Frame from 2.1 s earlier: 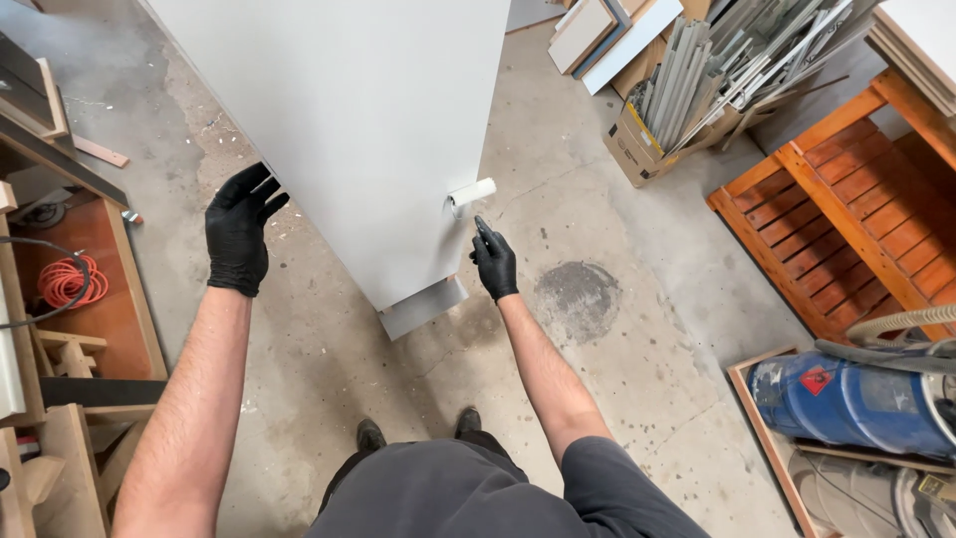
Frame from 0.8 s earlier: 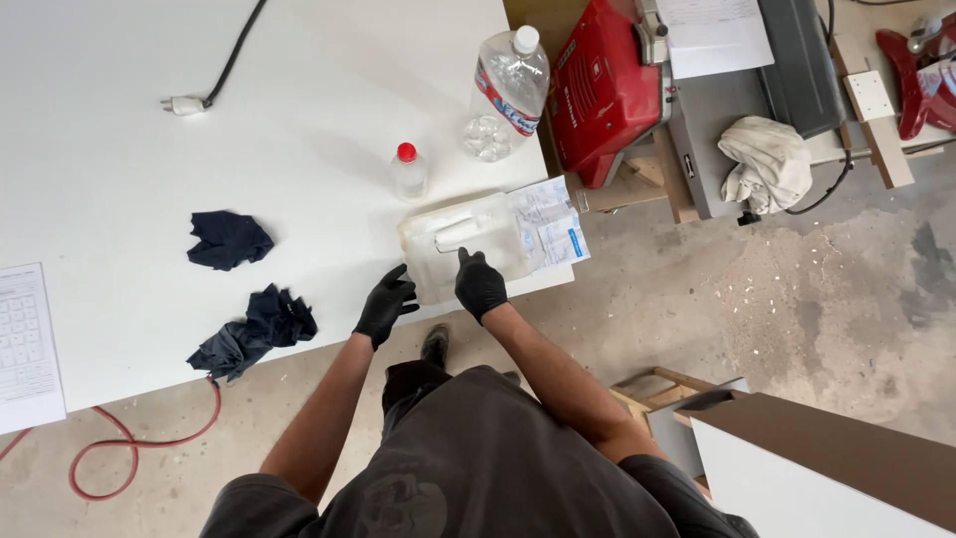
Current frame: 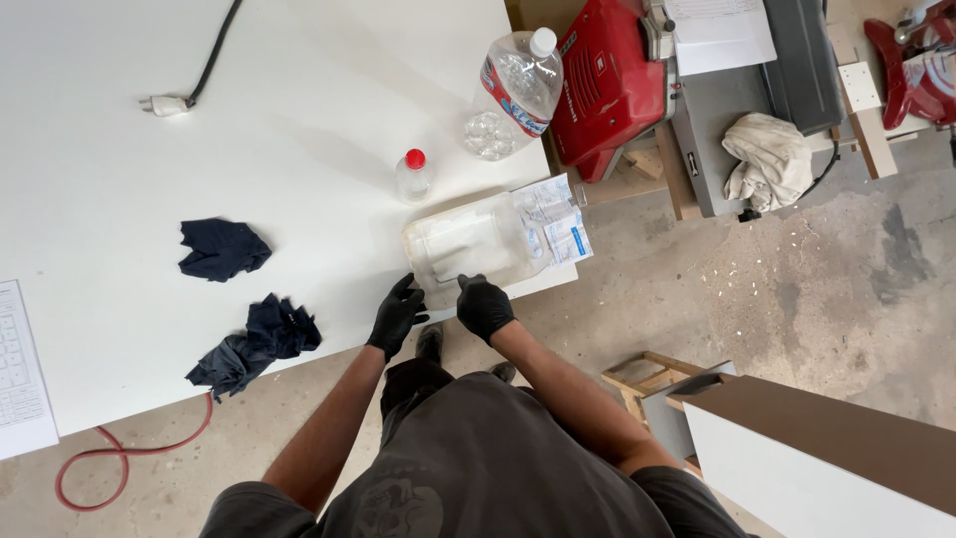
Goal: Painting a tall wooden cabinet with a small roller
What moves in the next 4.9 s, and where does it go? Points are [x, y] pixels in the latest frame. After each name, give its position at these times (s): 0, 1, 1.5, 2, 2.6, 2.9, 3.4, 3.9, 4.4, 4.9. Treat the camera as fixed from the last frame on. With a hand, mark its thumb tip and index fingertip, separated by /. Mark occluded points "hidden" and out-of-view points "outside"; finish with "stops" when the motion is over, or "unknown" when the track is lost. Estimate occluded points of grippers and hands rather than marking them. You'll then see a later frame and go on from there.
small white paint roller: [453, 265] [488, 254] [469, 249] [474, 255] [802, 532] outside [879, 502] [868, 494] [774, 448] [849, 510]
left hand: [423, 290]/[413, 276] [427, 289]/[417, 277] [427, 287]/[417, 275] [422, 285]/[409, 270] [665, 398]/[676, 386] [791, 459]/[792, 450] [906, 456]/[904, 460] [905, 450]/[901, 458] stops
right hand: [464, 291]/[460, 272] [497, 270]/[492, 257] [477, 278]/[473, 263] [491, 285]/[486, 265] outside outside [840, 502]/[858, 504] [829, 488]/[848, 495] [754, 445]/[758, 447] [816, 507]/[833, 513]

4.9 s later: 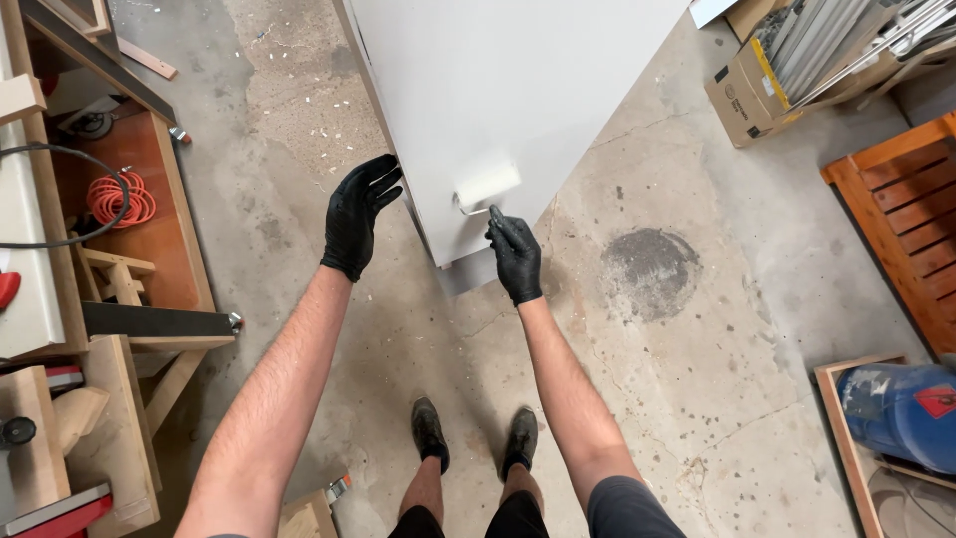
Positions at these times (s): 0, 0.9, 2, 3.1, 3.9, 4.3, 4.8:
small white paint roller: [487, 188] [498, 215] [590, 127] [554, 197] [537, 221] [582, 163] [542, 189]
left hand: [355, 174]/[382, 158] [371, 193]/[387, 181] [370, 199]/[387, 186] [371, 212]/[386, 196] [402, 209]/[400, 199] [402, 243]/[410, 230] [410, 238]/[420, 230]
right hand: [490, 228]/[492, 212] [491, 244]/[495, 234] [576, 177]/[581, 167] [551, 227]/[557, 215] [535, 248]/[540, 237] [567, 202]/[572, 189] [533, 223]/[538, 213]

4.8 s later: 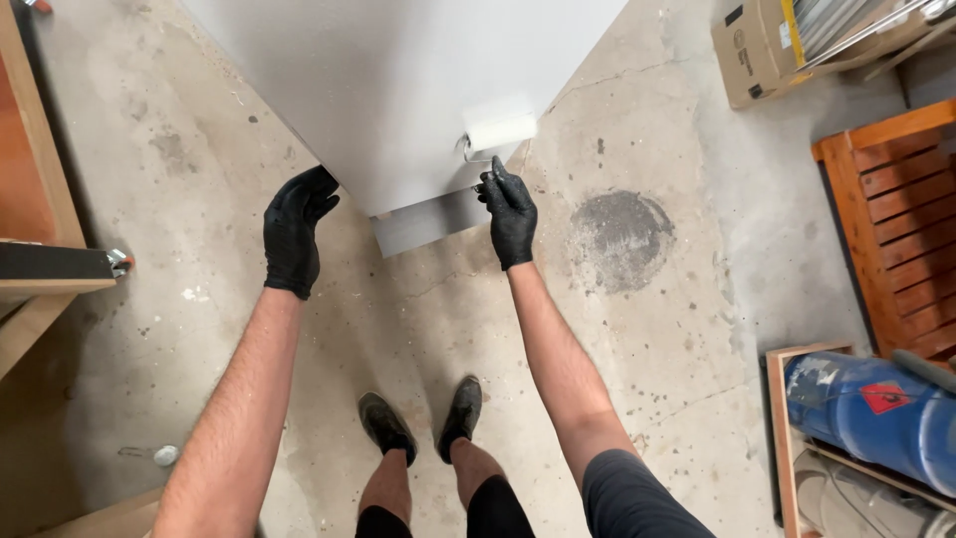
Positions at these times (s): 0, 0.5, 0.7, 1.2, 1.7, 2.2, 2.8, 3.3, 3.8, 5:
small white paint roller: [499, 133] [442, 166] [444, 128] [415, 149] [392, 188] [380, 206] [259, 40] [379, 221] [371, 227] [401, 214]
left hand: [298, 186]/[318, 175] [288, 186]/[311, 174] [291, 186]/[311, 173] [285, 184]/[311, 170] [279, 175]/[308, 163] [245, 161]/[280, 145] [233, 162]/[267, 144] [299, 202]/[319, 184] [303, 207]/[323, 185] [312, 207]/[323, 187]
right hand: [484, 179]/[491, 165] [438, 204]/[444, 189] [435, 187]/[441, 168] [409, 200]/[413, 182] [391, 228]/[394, 215] [378, 239]/[380, 227] [297, 161]/[293, 127] [380, 250]/[382, 240] [373, 252]/[372, 245] [397, 243]/[399, 232]

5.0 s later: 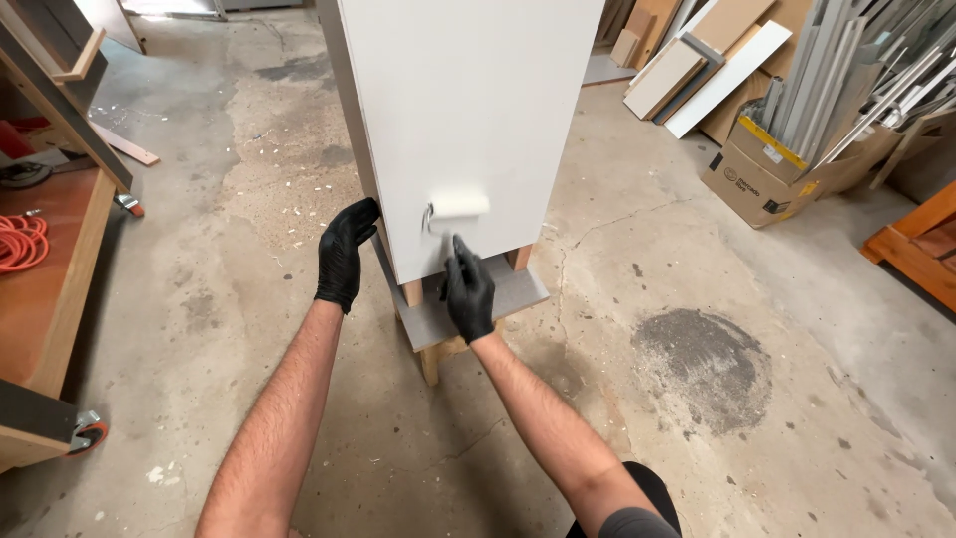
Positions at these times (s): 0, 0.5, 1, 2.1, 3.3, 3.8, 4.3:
small white paint roller: [459, 208] [471, 221] [481, 233] [536, 200] [474, 216] [460, 235] [472, 233]
right hand: [453, 251]/[455, 240] [533, 6]/outside [476, 269]/[475, 262] [521, 242]/[525, 227] [469, 261]/[468, 250] [458, 275]/[457, 265] [473, 275]/[473, 261]

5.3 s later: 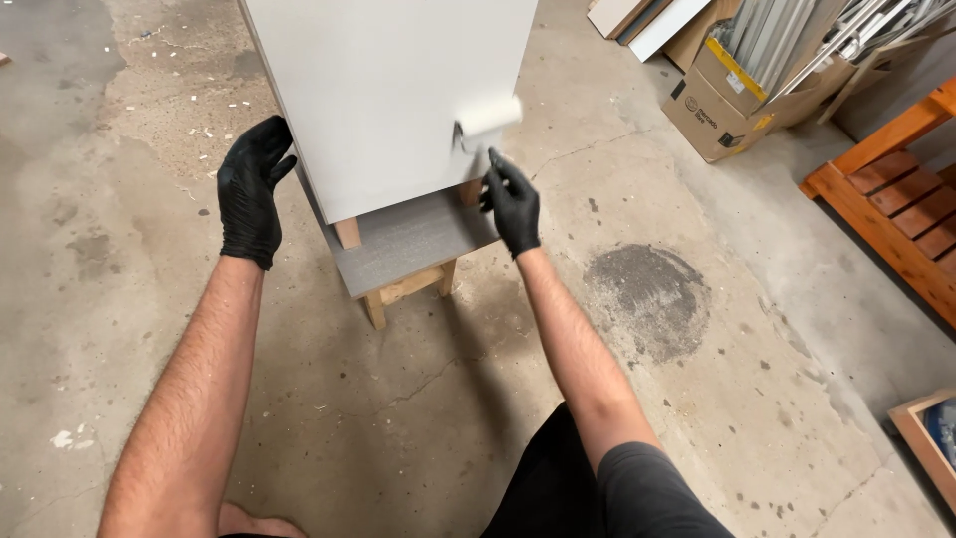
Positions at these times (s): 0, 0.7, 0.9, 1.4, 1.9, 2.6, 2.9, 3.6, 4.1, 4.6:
small white paint roller: [488, 118] [494, 171] [447, 168] [407, 192] [411, 193] [478, 174] [510, 169] [369, 205] [366, 207] [345, 209]
left hand: [253, 138]/[272, 121] [252, 139]/[273, 121] [251, 138]/[271, 123] [252, 143]/[269, 121] [255, 143]/[272, 121] [252, 142]/[271, 121] [253, 142]/[271, 121] [249, 139]/[274, 120] [247, 143]/[276, 121] [229, 260]/[245, 232]
right hand: [486, 176]/[489, 157] [505, 211]/[505, 193] [488, 194]/[480, 186] [469, 194]/[444, 197] [470, 201]/[444, 198] [537, 175]/[510, 173] [561, 178]/[533, 173] [419, 217]/[400, 208] [423, 227]/[396, 214] [358, 255]/[355, 240]

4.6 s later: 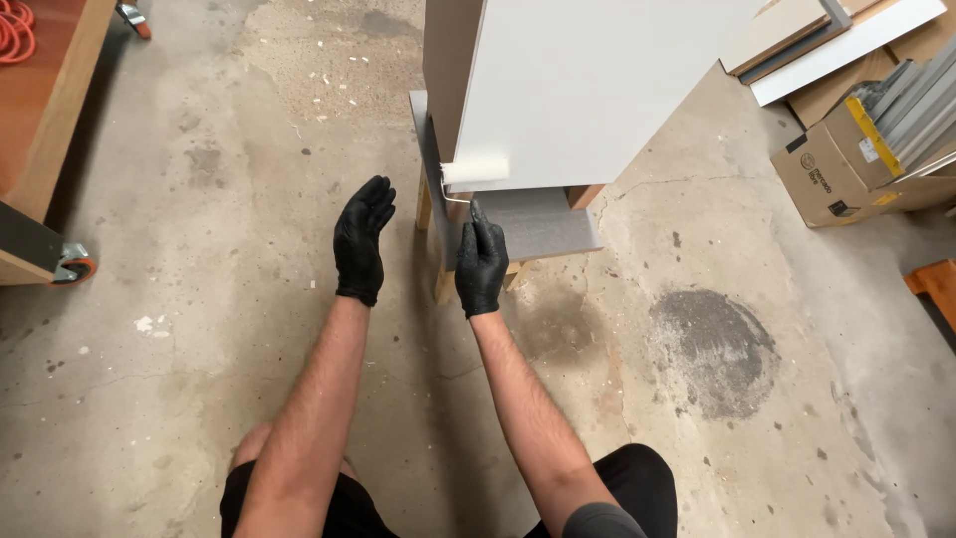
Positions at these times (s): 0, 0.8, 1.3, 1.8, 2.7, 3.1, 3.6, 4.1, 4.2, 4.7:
small white paint roller: [475, 172] [461, 191] [464, 186] [473, 130] [501, 20] [490, 69] [496, 45] outside outside [460, 195]
left hand: [357, 193]/[375, 171] [342, 198]/[364, 177] [342, 200]/[365, 179] [338, 198]/[362, 177] [337, 202]/[359, 181] [332, 199]/[355, 178] [328, 201]/[348, 179] [330, 202]/[350, 180] [330, 202]/[350, 181] [335, 203]/[362, 183]
right hand: [473, 221]/[475, 205] [455, 230]/[459, 219] [456, 234]/[460, 223] [467, 193]/[472, 174] [486, 101]/[500, 68] [476, 143]/[489, 114] [472, 128]/[486, 91] outside [511, 30]/outside [459, 245]/[462, 230]

